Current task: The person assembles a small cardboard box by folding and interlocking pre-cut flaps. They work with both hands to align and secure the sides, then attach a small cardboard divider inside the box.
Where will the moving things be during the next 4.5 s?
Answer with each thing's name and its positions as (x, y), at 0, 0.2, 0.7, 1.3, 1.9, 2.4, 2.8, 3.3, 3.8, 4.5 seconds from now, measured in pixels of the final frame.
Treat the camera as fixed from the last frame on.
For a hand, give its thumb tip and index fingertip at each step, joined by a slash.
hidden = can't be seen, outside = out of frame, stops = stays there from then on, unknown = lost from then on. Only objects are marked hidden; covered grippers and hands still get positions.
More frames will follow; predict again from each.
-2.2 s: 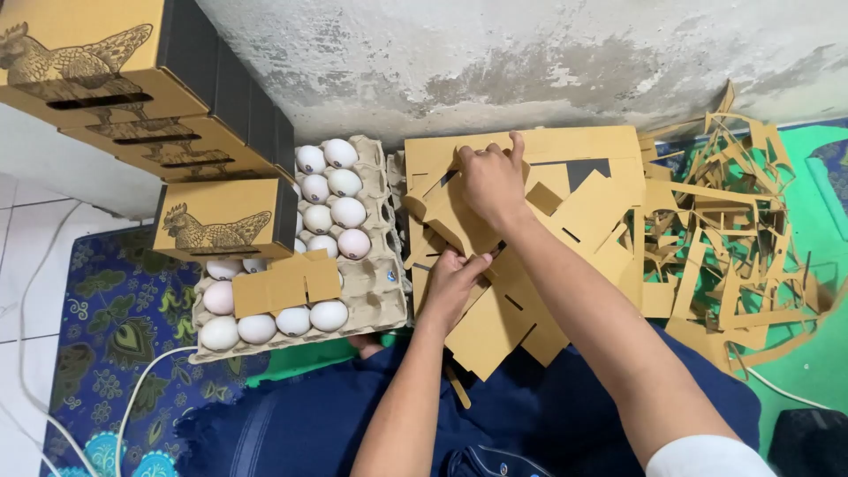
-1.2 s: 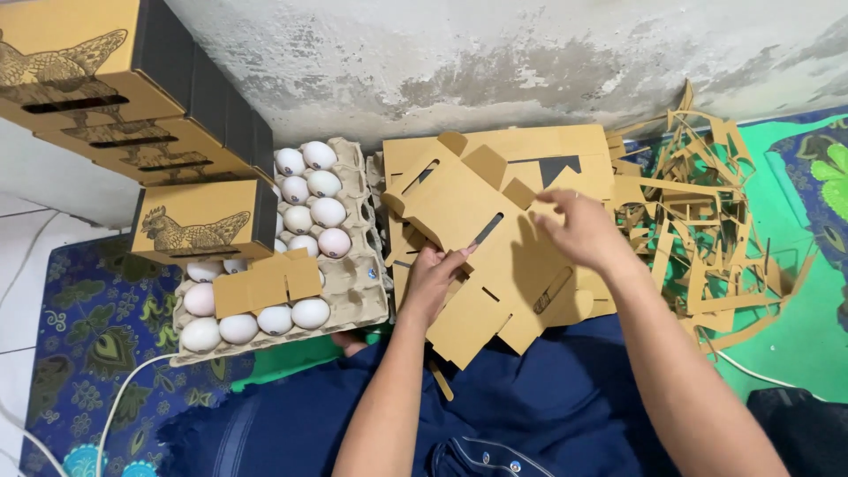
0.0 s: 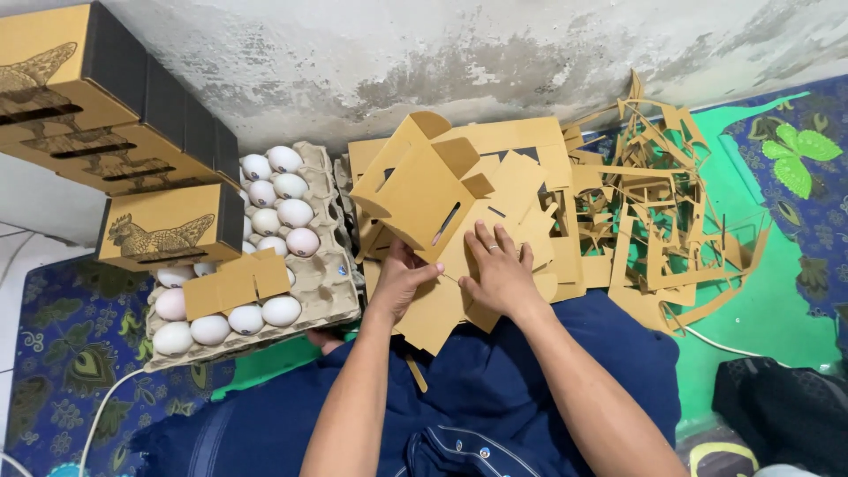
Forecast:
left hand: (445, 276)/(421, 233) (450, 281)/(427, 236) (453, 287)/(435, 245) (458, 282)/(439, 249) (465, 279)/(440, 259) (471, 277)/(439, 263) (473, 281)/(444, 281) (468, 295)/(433, 258) (434, 286)/(434, 253) (436, 285)/(434, 230)
right hand: (464, 282)/(471, 236) (463, 280)/(470, 236) (462, 281)/(468, 236) (472, 251)/(476, 228) (480, 221)/(488, 194) (481, 214)/(478, 202) (462, 221)/(463, 190) (469, 223)/(463, 194) (472, 224)/(466, 194) (475, 226)/(466, 197)

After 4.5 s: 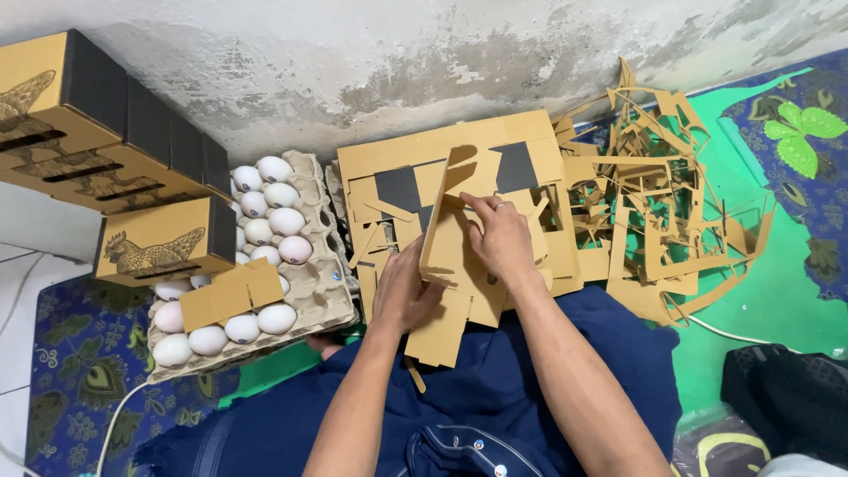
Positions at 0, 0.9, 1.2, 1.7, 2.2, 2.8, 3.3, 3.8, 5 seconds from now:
left hand: (433, 287)/(429, 232) (446, 287)/(429, 234) (442, 288)/(435, 260) (438, 289)/(439, 257) (438, 287)/(429, 265) (438, 287)/(431, 269) (439, 286)/(428, 270) (441, 286)/(430, 271) (452, 288)/(443, 247)
right hand: (472, 226)/(461, 198) (510, 247)/(520, 240) (511, 241)/(523, 233) (506, 231)/(524, 219) (499, 243)/(521, 207) (494, 234)/(509, 198) (491, 231)/(517, 198) (499, 221)/(512, 195) (500, 211)/(496, 189)

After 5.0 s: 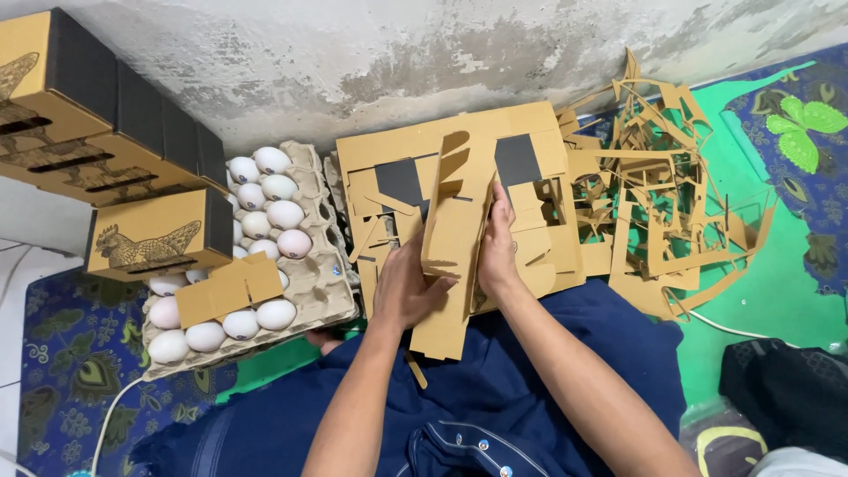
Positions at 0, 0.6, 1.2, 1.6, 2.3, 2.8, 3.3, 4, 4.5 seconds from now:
pre-cut brown cardboard box blank: (454, 228) (443, 220) (441, 214) stops
left hand: (450, 281)/(441, 238) (437, 274)/(426, 235) (438, 275)/(423, 224) (433, 267)/(418, 222) (438, 264)/(415, 226) (436, 258)/(414, 225) (442, 264)/(418, 229) (429, 254)/(402, 222) (414, 250)/(411, 242)
right hand: (499, 202)/(496, 180) (478, 252)/(474, 194) (475, 278)/(448, 230) (470, 285)/(462, 256) (460, 277)/(464, 264) (449, 267)/(445, 259) (439, 269)/(440, 263) stops

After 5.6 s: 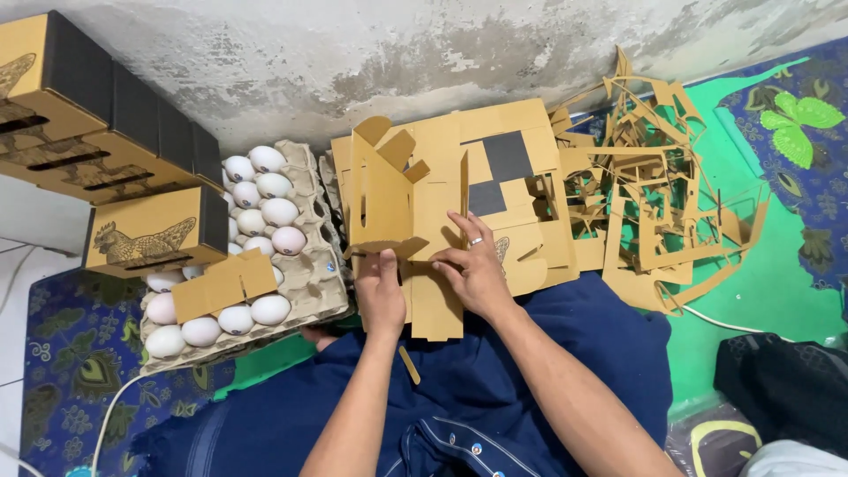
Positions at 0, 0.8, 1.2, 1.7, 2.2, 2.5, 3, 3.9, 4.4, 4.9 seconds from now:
left hand: (383, 251)/(382, 240) (426, 306)/(420, 284) (417, 333)/(422, 314) (412, 310)/(431, 269) (409, 284)/(423, 263) (408, 288)/(421, 264) (365, 275)/(358, 250) (389, 270)/(383, 264) (397, 258)/(387, 254) (392, 270)/(369, 256)
right hand: (434, 267)/(432, 263) (433, 267)/(435, 264) (432, 268)/(431, 263) (433, 267)/(430, 262) (436, 267)/(428, 252) (438, 267)/(435, 251) (443, 276)/(439, 256) (462, 267)/(447, 252) (469, 272)/(468, 266) (462, 263)/(460, 256)

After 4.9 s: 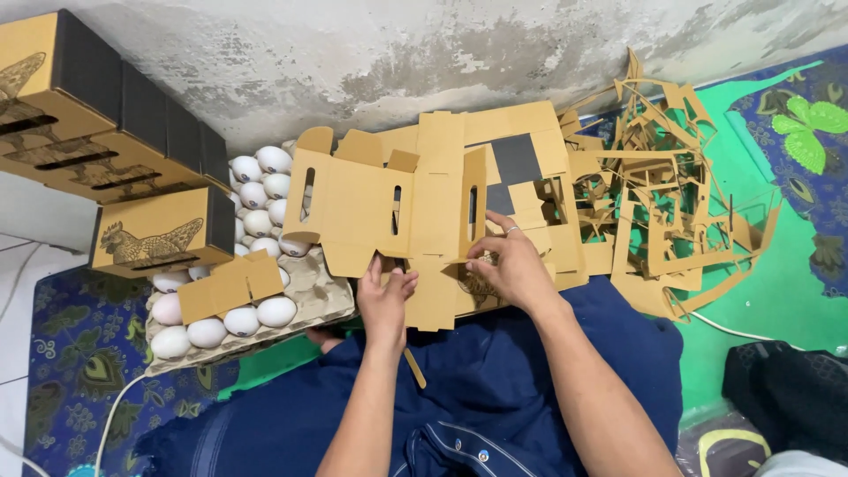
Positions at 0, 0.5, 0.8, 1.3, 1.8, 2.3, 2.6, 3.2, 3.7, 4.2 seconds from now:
left hand: (399, 273)/(375, 258) (411, 272)/(403, 264) (421, 264)/(409, 270) (428, 261)/(413, 267) (429, 257)/(409, 258) (443, 257)/(411, 253) stops
right hand: (470, 267)/(467, 260) (462, 263)/(463, 255) (454, 266)/(455, 259) (455, 265)/(452, 260) (457, 263)/(455, 259) (457, 263)/(454, 258) (457, 264)/(454, 260) (475, 288)/(477, 266) (481, 336)/(458, 282) (482, 332)/(458, 281)

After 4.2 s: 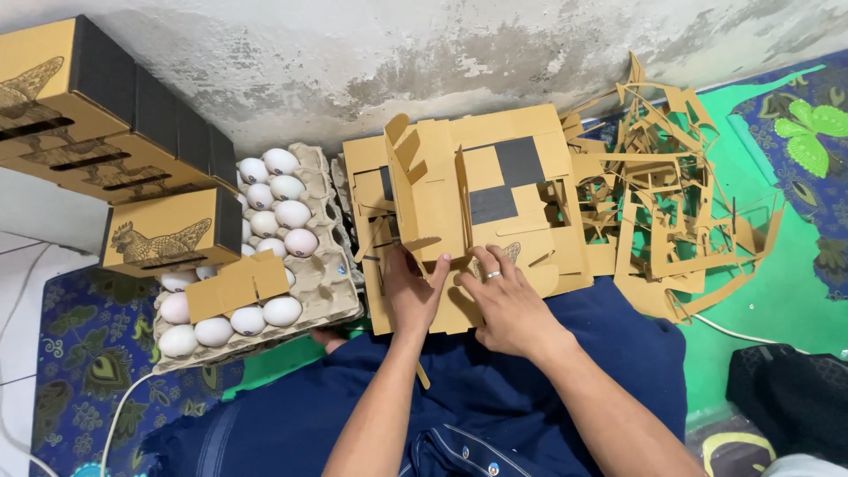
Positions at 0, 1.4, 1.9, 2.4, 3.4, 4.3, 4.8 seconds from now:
pre-cut brown cardboard box blank: (435, 220) (434, 219) (434, 218) (434, 217) (436, 215) (448, 210) (448, 209)
left hand: (447, 257)/(416, 256) (437, 296)/(417, 257) (424, 288)/(412, 254) (418, 290)/(421, 271) (421, 263)/(418, 274) (455, 288)/(418, 266) (454, 281)/(409, 258)
right hand: (488, 332)/(465, 281) (481, 306)/(463, 260) (481, 302)/(461, 258) (473, 282)/(463, 256) (466, 260)/(461, 251) (449, 283)/(451, 257) (451, 283)/(448, 266)

